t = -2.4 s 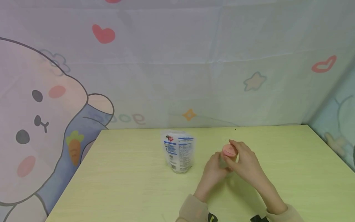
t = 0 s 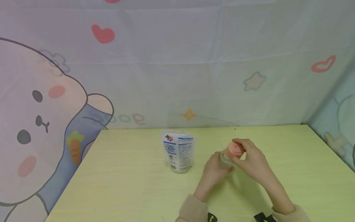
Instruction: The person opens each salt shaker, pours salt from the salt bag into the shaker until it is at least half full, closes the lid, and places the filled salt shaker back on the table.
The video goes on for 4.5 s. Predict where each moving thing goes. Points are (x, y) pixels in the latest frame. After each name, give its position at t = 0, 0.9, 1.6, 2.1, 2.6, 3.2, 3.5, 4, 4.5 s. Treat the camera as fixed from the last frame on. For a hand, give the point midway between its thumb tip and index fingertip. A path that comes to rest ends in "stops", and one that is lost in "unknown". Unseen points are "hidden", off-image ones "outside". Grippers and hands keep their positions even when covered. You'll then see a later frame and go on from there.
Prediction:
pink shaker lid: (235, 150) (244, 149) (246, 152) (247, 156) (247, 158) (246, 163) (246, 166) stops
right hand: (228, 146) (235, 145) (238, 149) (237, 152) (239, 154) (237, 159) (238, 161) stops

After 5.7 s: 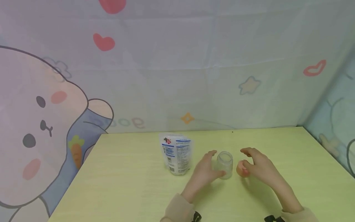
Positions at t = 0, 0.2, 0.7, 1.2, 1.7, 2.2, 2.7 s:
left hand: (217, 158) (217, 158) (215, 156) (211, 159) (203, 159) (195, 161) (186, 163)
right hand: (236, 153) (235, 151) (234, 149) (232, 145) (227, 145) (217, 145) (206, 146)

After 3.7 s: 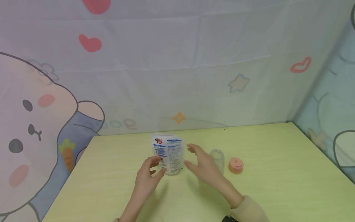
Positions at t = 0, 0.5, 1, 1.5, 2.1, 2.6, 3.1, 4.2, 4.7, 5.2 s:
white and blue salt bag: (169, 154) (169, 154) (168, 154) (168, 155) (168, 155) (169, 155) (169, 155) (173, 157) (176, 156) (176, 154)
left hand: (163, 159) (158, 158) (160, 155) (165, 156) (168, 158) stops
right hand: (185, 150) (180, 147) (180, 143) (179, 145) (179, 145) (178, 144) (179, 145) (184, 150) stops

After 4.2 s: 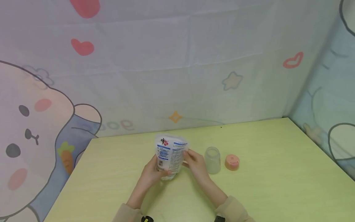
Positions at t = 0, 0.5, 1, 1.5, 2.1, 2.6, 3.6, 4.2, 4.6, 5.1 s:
white and blue salt bag: (170, 157) (173, 155) (173, 153) (175, 151) (177, 148) (179, 146) (181, 144) (183, 143) stops
left hand: (168, 159) (168, 159) (166, 158) (167, 157) (168, 155) (168, 153) (168, 149) stops
right hand: (180, 149) (182, 148) (182, 148) (184, 148) (187, 147) (188, 147) stops

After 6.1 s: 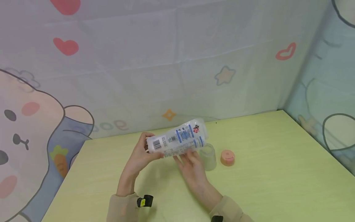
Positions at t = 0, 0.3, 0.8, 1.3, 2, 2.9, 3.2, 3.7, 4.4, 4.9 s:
left hand: (160, 144) (160, 144) (161, 143) (163, 142) (163, 140) (164, 138) (164, 138) (164, 135) stops

